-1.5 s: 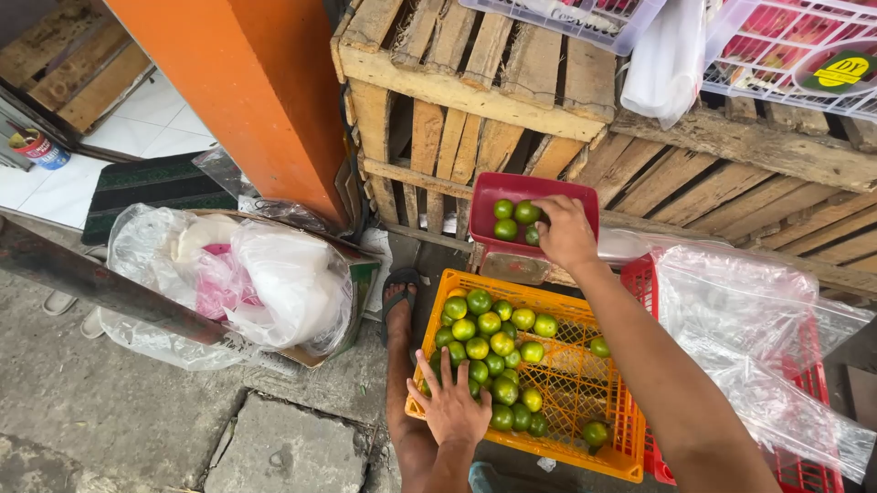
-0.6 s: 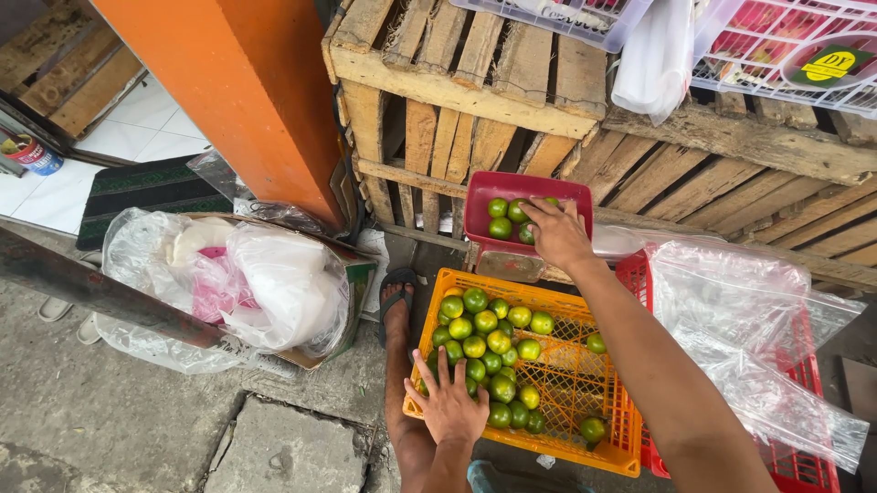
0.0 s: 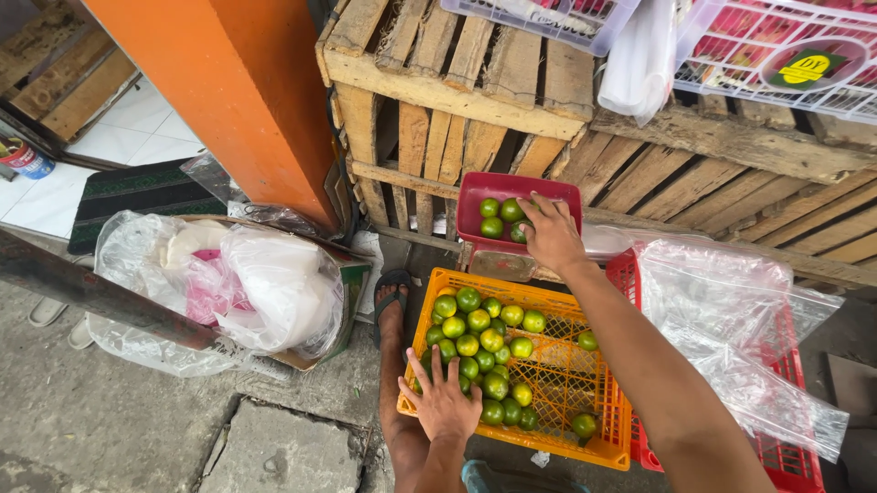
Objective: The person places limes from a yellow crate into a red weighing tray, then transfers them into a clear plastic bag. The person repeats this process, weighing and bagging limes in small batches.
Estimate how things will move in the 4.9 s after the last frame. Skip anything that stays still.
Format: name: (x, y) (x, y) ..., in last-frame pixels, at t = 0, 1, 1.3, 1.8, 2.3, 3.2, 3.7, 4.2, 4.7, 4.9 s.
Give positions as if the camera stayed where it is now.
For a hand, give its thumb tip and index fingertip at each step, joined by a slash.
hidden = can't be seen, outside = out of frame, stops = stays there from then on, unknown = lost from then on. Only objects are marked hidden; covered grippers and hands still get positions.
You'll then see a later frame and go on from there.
clear plastic zip bag: (761, 393) (712, 398) (741, 423) (659, 430) (560, 457) (573, 435) (621, 434) (621, 474) (631, 482) (639, 477)
left hand: (477, 389)/(455, 359) (475, 394)/(450, 361) (472, 394)/(448, 362) (547, 429)/(510, 368) outside/(457, 463) (451, 449)/(437, 426) (498, 432)/(496, 423) (509, 444)/(503, 476) (506, 428)/(513, 434) (502, 434)/(499, 438)
right hand: (523, 227)/(519, 199) (759, 429)/(780, 391) (821, 429)/(813, 413) (646, 445)/(643, 430) outside (683, 461)/(695, 441) (721, 454)/(720, 423) (697, 463)/(701, 454) (727, 461)/(721, 469) (750, 454)/(738, 456)

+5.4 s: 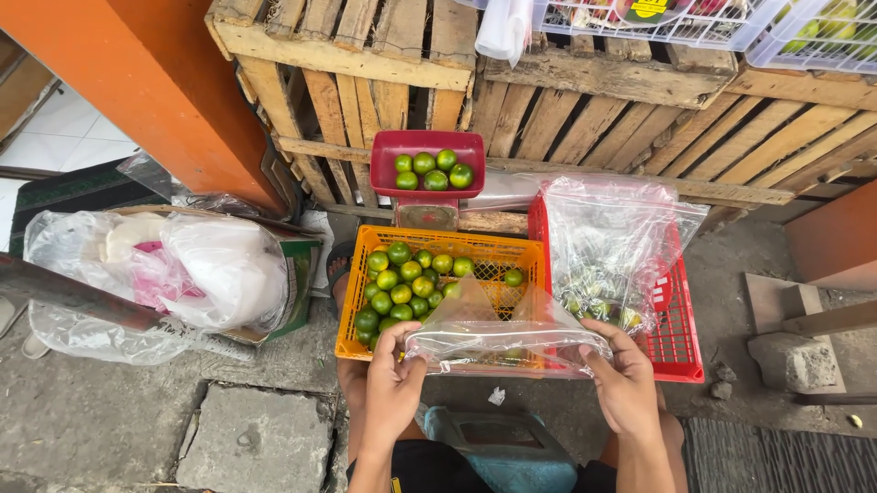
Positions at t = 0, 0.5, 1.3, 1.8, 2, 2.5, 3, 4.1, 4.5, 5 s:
clear plastic zip bag: (500, 338) (487, 314) (505, 355) (507, 344) (501, 298) (486, 290) (500, 310) (518, 322) (498, 318) (522, 350)
left hand: (422, 359)/(420, 327) (388, 338)/(375, 324) (409, 349)/(406, 342) (420, 368)/(412, 349) (391, 310)/(382, 298) (410, 338)/(409, 333) (419, 344)/(417, 333) (450, 348)/(431, 331) (404, 333)/(389, 319) (445, 356)/(436, 356)
right hand: (585, 348)/(583, 321) (604, 347)/(604, 339) (602, 331)/(600, 334) (602, 356)/(617, 322) (617, 322)/(617, 303) (561, 332)/(563, 318) (577, 345)/(576, 326) (603, 352)/(617, 304) (594, 341)/(608, 332) (617, 341)/(613, 322)

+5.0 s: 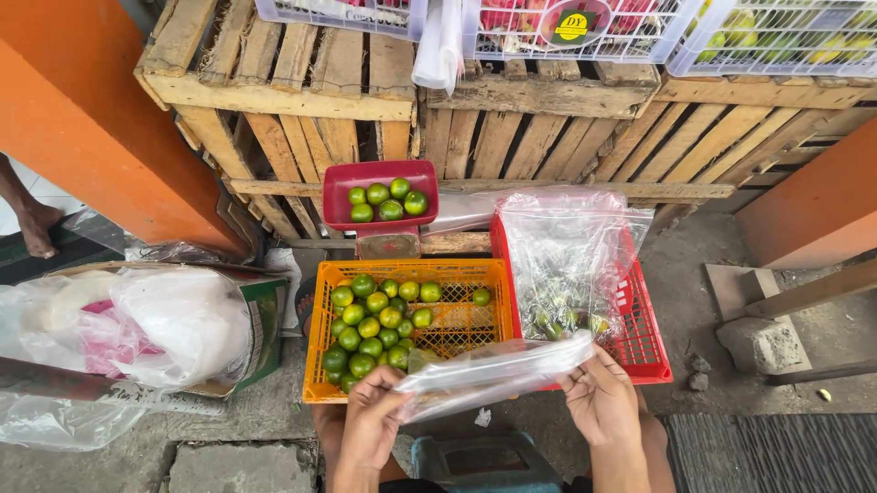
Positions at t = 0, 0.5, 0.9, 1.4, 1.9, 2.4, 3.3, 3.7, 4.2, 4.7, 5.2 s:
clear plastic zip bag: (491, 375) (498, 392) (474, 390) (480, 387) (532, 385) (509, 344) (498, 348) (494, 341) (500, 349) (504, 354) (535, 351)
left hand: (412, 393)/(402, 394) (375, 400)/(369, 392) (372, 388)/(364, 372) (361, 381)/(363, 358) (450, 445)/(445, 451) (397, 402)/(393, 367) (400, 384)/(399, 375) (401, 381)/(387, 376) (408, 383)/(403, 364) (411, 378)/(396, 361) (455, 394)/(435, 369)
right hand: (583, 355)/(578, 335) (610, 348)/(596, 345) (591, 390)/(596, 334) (580, 406)/(581, 395) (602, 356)/(591, 358) (603, 347)/(588, 341) (578, 378)/(576, 341) (566, 369)/(585, 336) (576, 373)/(585, 341) (572, 369)/(574, 349) (598, 368)/(597, 348)

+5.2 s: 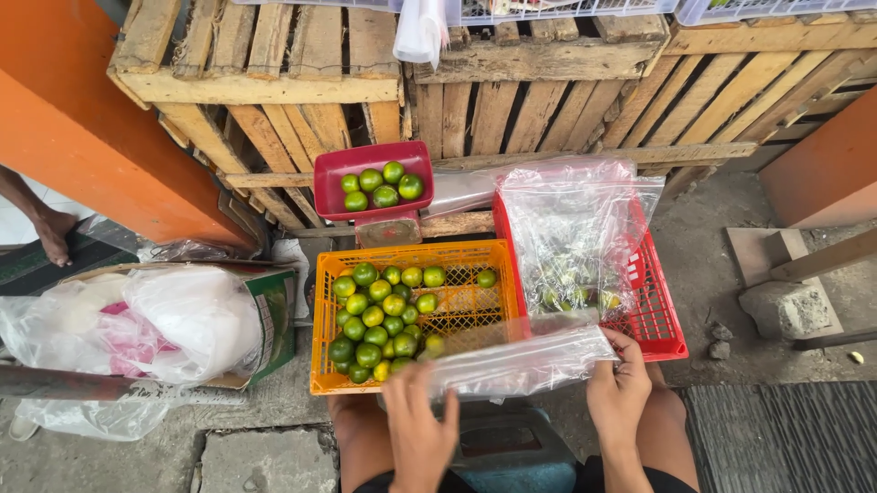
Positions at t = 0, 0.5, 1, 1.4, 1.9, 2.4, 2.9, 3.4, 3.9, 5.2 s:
clear plastic zip bag: (514, 359) (526, 359) (604, 334) (608, 331) (597, 320) (594, 325) (581, 324) stops
large green lime: (410, 186) (410, 186) (410, 186) (410, 186) (410, 186) (410, 186) (410, 186) (407, 186) (516, 216) hidden
left hand: (453, 388)/(431, 364) (501, 372)/(486, 330) (582, 356)/(565, 295) (590, 360)/(565, 360) (576, 354)/(566, 327) (577, 334)/(586, 324) (404, 357)/(375, 332) (396, 355)/(376, 329) stops
right hand: (603, 354)/(602, 333) (590, 351)/(589, 335) (599, 350)/(595, 333) (611, 342)/(619, 324) (593, 342)/(611, 317) (585, 328)/(598, 335) (474, 315)/(478, 309) (399, 199)/(408, 173) (499, 228)/(505, 209) (509, 245)/(509, 240)

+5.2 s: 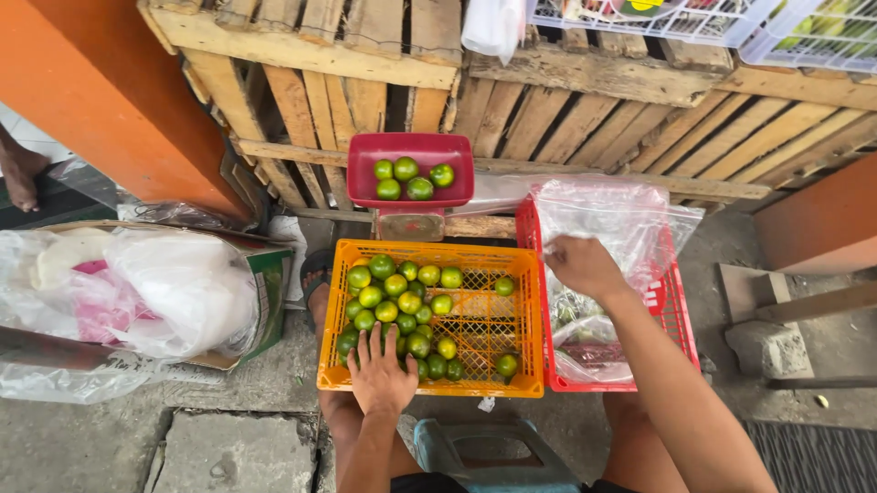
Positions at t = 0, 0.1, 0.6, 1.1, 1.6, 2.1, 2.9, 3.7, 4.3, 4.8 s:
yellow-green lime: (441, 175) (441, 175) (435, 165) (561, 293) (599, 343) hidden hidden hidden hidden hidden
dark green lime: (419, 189) (419, 189) (419, 189) (419, 189) (419, 189) (419, 189) (419, 184) (614, 339) hidden hidden
right hand: (547, 257)/(545, 251) (507, 217)/(503, 211) (446, 188)/(427, 164) (556, 301)/(550, 298) (595, 349)/(586, 340) (566, 305)/(568, 303) (406, 191)/(427, 175) (607, 347)/(602, 329) (607, 353)/(607, 347) (583, 357)/(596, 344)

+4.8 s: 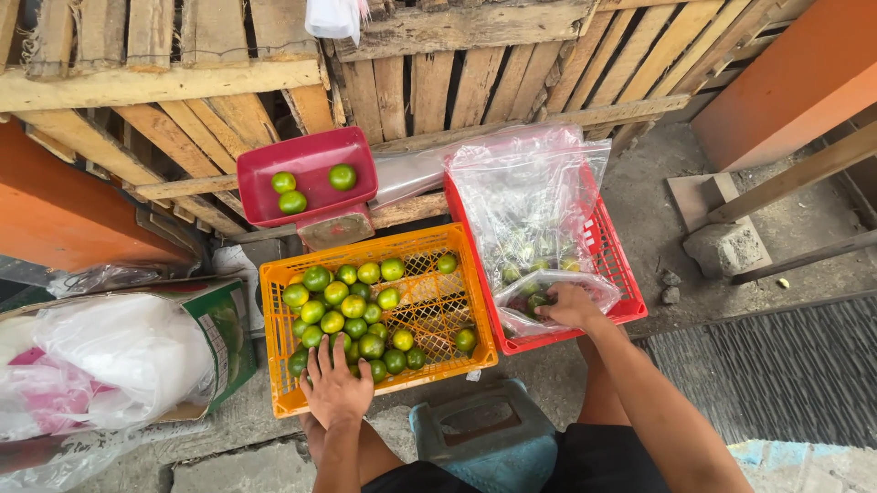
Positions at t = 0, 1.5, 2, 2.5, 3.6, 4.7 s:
round green lime: (343, 177) (343, 177) (335, 171) (520, 241) hidden hidden
right hand: (536, 311)/(548, 294) (391, 197)/(389, 184) (338, 182)/(325, 164) (517, 239)/(522, 226) (528, 315)/(541, 313) (269, 207)/(301, 196)

